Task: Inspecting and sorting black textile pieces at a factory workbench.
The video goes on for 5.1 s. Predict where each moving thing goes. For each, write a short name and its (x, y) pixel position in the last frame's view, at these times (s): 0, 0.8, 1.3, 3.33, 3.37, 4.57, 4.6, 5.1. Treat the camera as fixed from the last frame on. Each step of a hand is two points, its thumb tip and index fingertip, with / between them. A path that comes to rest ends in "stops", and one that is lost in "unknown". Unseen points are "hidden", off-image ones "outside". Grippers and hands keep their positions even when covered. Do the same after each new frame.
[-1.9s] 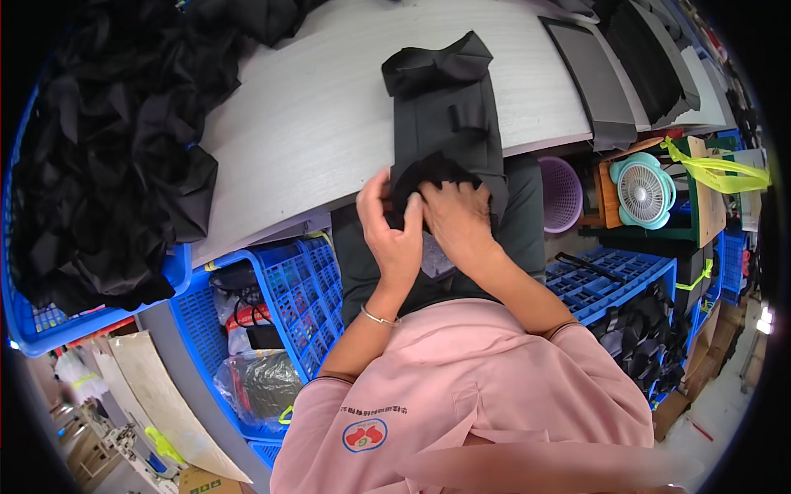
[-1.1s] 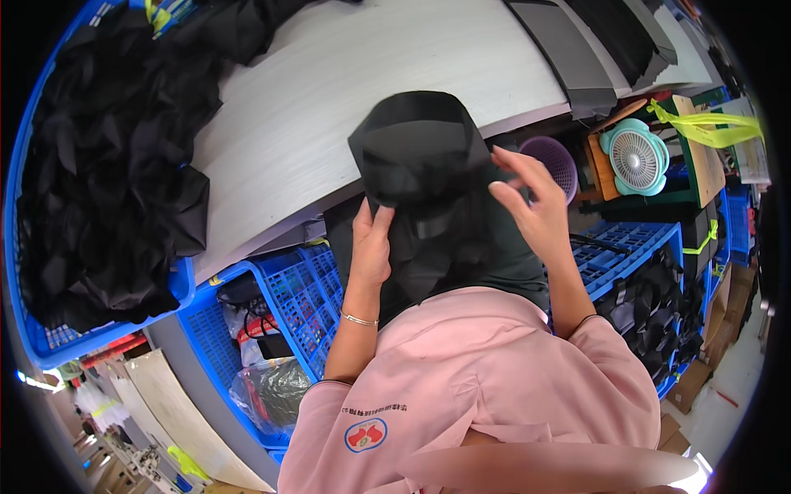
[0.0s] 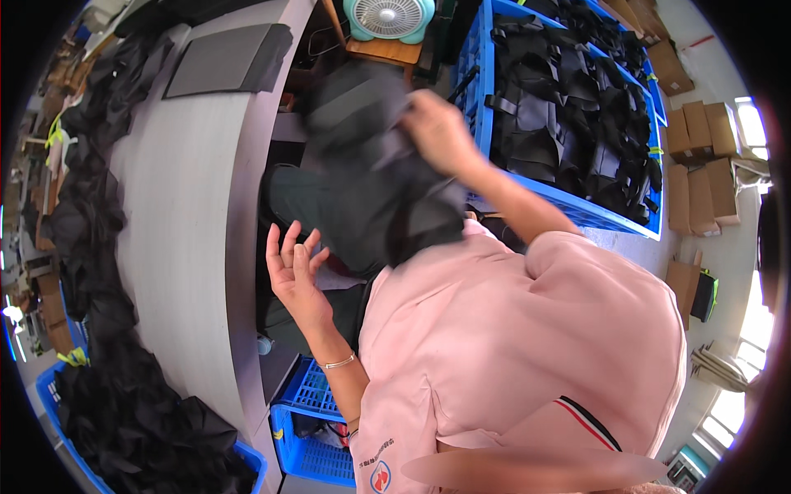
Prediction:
black fabric sleeve with strap: (377, 167) (544, 109) hidden hidden hidden hidden hidden hidden
black fabric sleeve with strap: hidden (104, 210) (104, 210) (269, 205) (260, 220) (302, 281) (300, 282) (338, 247)
left hand: (299, 244)/(279, 225) (231, 253)/(231, 239) (118, 221)/(115, 227) (209, 271)/(210, 265) (200, 277)/(202, 270) (223, 302)/(225, 299) (222, 302)/(223, 299) (278, 286)/(287, 259)
right hand: (401, 116)/(404, 103) (548, 130)/(539, 116) (411, 116)/(412, 107) (273, 277)/(257, 261) (294, 289)/(283, 276) (255, 284)/(241, 275) (254, 281)/(240, 271) (232, 285)/(247, 290)

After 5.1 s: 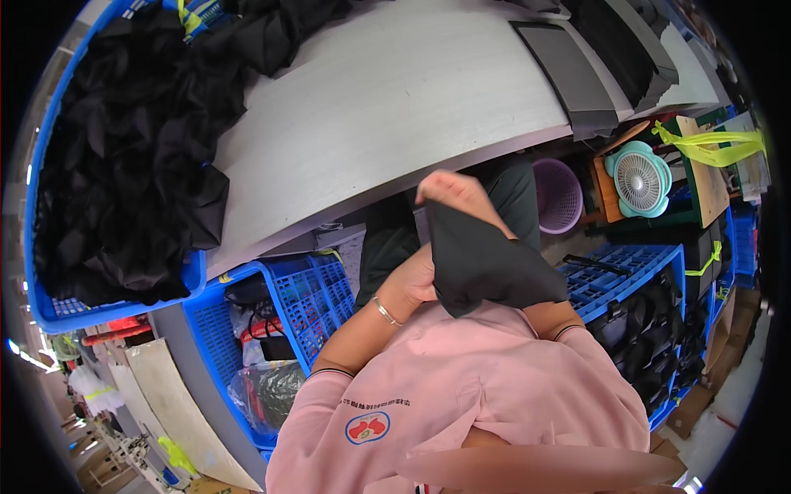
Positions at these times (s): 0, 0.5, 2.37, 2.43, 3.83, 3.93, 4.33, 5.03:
black fabric sleeve with strap: (488, 262) (445, 230) (391, 178) (390, 177) (420, 97) (419, 93) (421, 86) (410, 79)
left hand: (455, 237)/(482, 234) (507, 177)/(496, 133) unknown
right hand: (423, 187)/(420, 201) (404, 229)/(398, 233) (480, 165)/(463, 155) (482, 154)/(462, 143) (447, 136)/(446, 123) (444, 136)/(446, 128) (447, 129)/(458, 126) (557, 95)/(576, 87)

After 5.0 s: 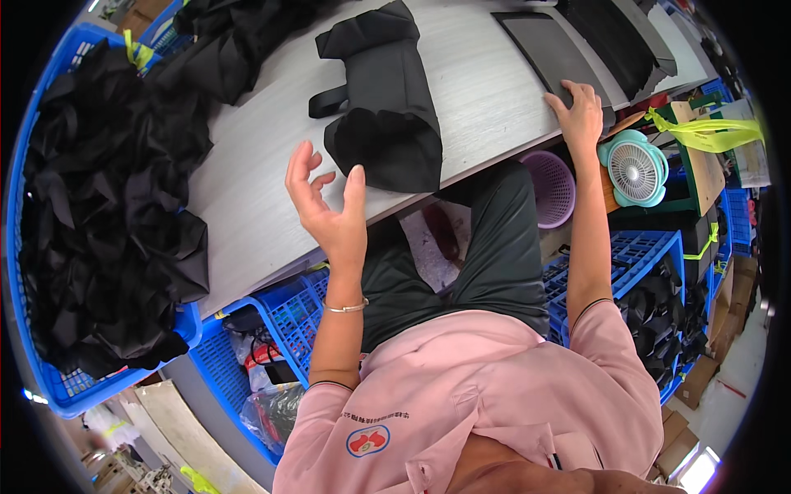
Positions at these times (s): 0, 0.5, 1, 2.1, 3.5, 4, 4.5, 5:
black fabric sleeve with strap: (386, 99) (386, 99) (386, 99) (406, 85) (470, 125) (466, 135) (461, 133) (441, 137)
dark gray stiffener panel: (550, 62) (554, 77) (510, 214) (457, 224) (479, 228) (476, 232) hidden hidden
left hand: (359, 171)/(314, 145) (446, 214)/(452, 188) (497, 222)/(533, 207) (383, 172)/(398, 125) (439, 209)/(438, 169) (446, 224)/(448, 177) (441, 222)/(438, 180) (396, 219)/(396, 196)
right hand: (548, 94)/(568, 83) (555, 123)/(560, 119) (515, 276)/(516, 276) (480, 235)/(478, 198) (496, 156)/(478, 139) (492, 159)/(466, 146) (480, 156)/(461, 146) (453, 192)/(448, 161)

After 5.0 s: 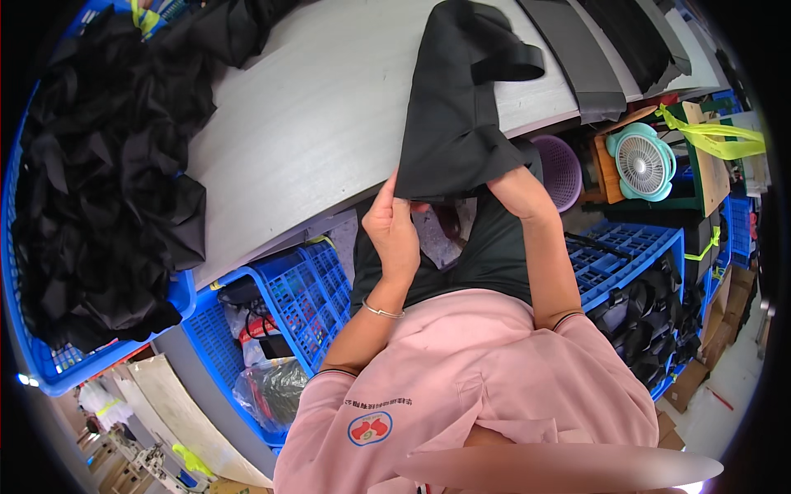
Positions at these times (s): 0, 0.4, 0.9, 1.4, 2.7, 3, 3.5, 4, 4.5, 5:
black fabric sleeve with strap: (457, 105) (467, 82) (452, 96) (452, 111) (665, 290) (643, 298) hidden hidden hidden hidden
black fabric sleeve with strap: hidden hidden hidden hidden hidden hidden (237, 20) (390, 90) (446, 126) (515, 193)
left hand: (406, 184)/(406, 162) (454, 186)/(462, 185) (443, 195)/(428, 177) (401, 206)/(402, 193) (470, 213)/(479, 203) (469, 212)/(478, 201) (272, 31)/(248, 21) (381, 115)/(374, 102) (460, 203)/(463, 195) (520, 277)/(525, 271)
right hand: (466, 162)/(462, 130) (443, 171)/(442, 149) (425, 167)/(429, 152) (441, 185)/(446, 175) (687, 292)/(689, 292) (641, 294)/(649, 294) (639, 267)/(652, 261) (469, 208)/(464, 186) (433, 186)/(429, 171) (463, 114)/(460, 86)

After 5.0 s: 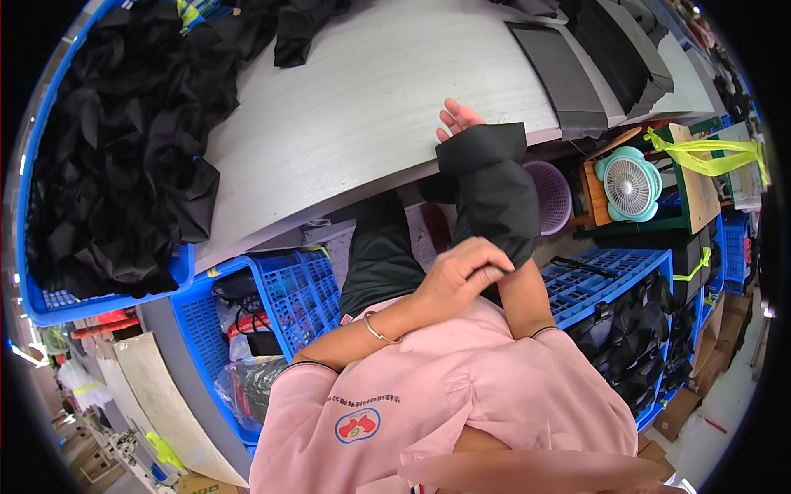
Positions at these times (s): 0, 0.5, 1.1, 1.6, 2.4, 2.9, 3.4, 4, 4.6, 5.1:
black fabric sleeve with strap: (492, 191) (448, 145) (380, 137) (415, 201) (463, 265) (375, 212) (379, 216) (388, 200) (364, 155) (396, 95)
left hand: (497, 269)/(502, 263) (401, 101)/(408, 97) (331, 84)/(330, 81) (378, 136)/(376, 138) (440, 256)/(459, 239) (370, 143)/(375, 118) (409, 172)/(396, 142) (411, 210)/(412, 186) (356, 196)/(360, 176) (321, 122)/(320, 109)
right hand: (452, 128)/(451, 104) (426, 191)/(421, 166) (421, 168)/(442, 125) (454, 161)/(448, 174) (400, 191)/(401, 199) (440, 200)/(439, 201) (454, 217)/(449, 216) (448, 173)/(453, 140) (462, 117)/(457, 120) (466, 137)/(455, 134)

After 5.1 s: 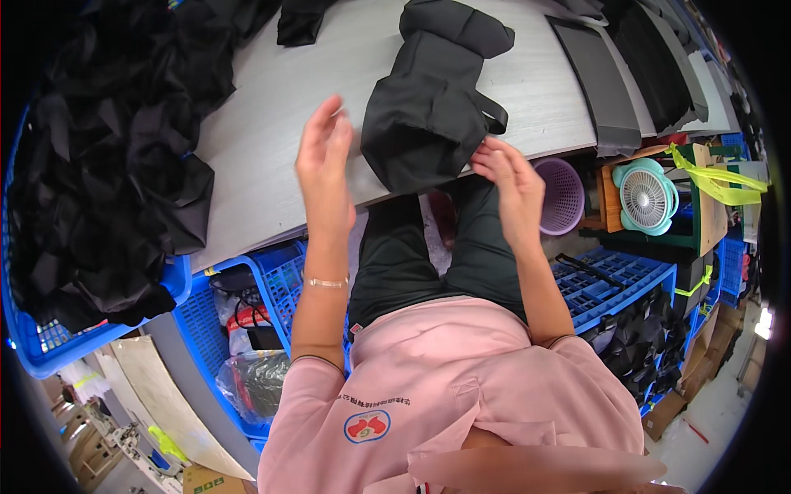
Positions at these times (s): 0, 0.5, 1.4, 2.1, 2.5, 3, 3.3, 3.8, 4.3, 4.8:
black fabric sleeve with strap: (433, 96) (455, 98) (427, 71) (438, 75) (438, 75) (438, 75) (438, 75) (437, 67) (469, 82) (488, 128)
dark gray stiffener panel: (599, 82) (599, 82) (599, 82) (595, 77) (556, 129) (528, 211) (504, 208) (489, 214) (482, 171) hidden
left hand: (339, 124)/(337, 105) (431, 133)/(445, 111) (404, 125)/(371, 106) (383, 169)/(353, 140) (493, 193)/(506, 179) (546, 228)/(556, 204) (530, 227)/(534, 215) (397, 142)/(408, 105) (438, 170)/(487, 121) (461, 235)/(458, 175)
right hand: (504, 151)/(491, 144) (481, 141)/(482, 120) (472, 129)/(480, 108) (588, 91)/(598, 91) (554, 186)/(560, 182) (547, 270)/(544, 268) (545, 263)/(561, 242) (512, 244)/(514, 213) (502, 205)/(499, 175) (512, 152)/(495, 137)

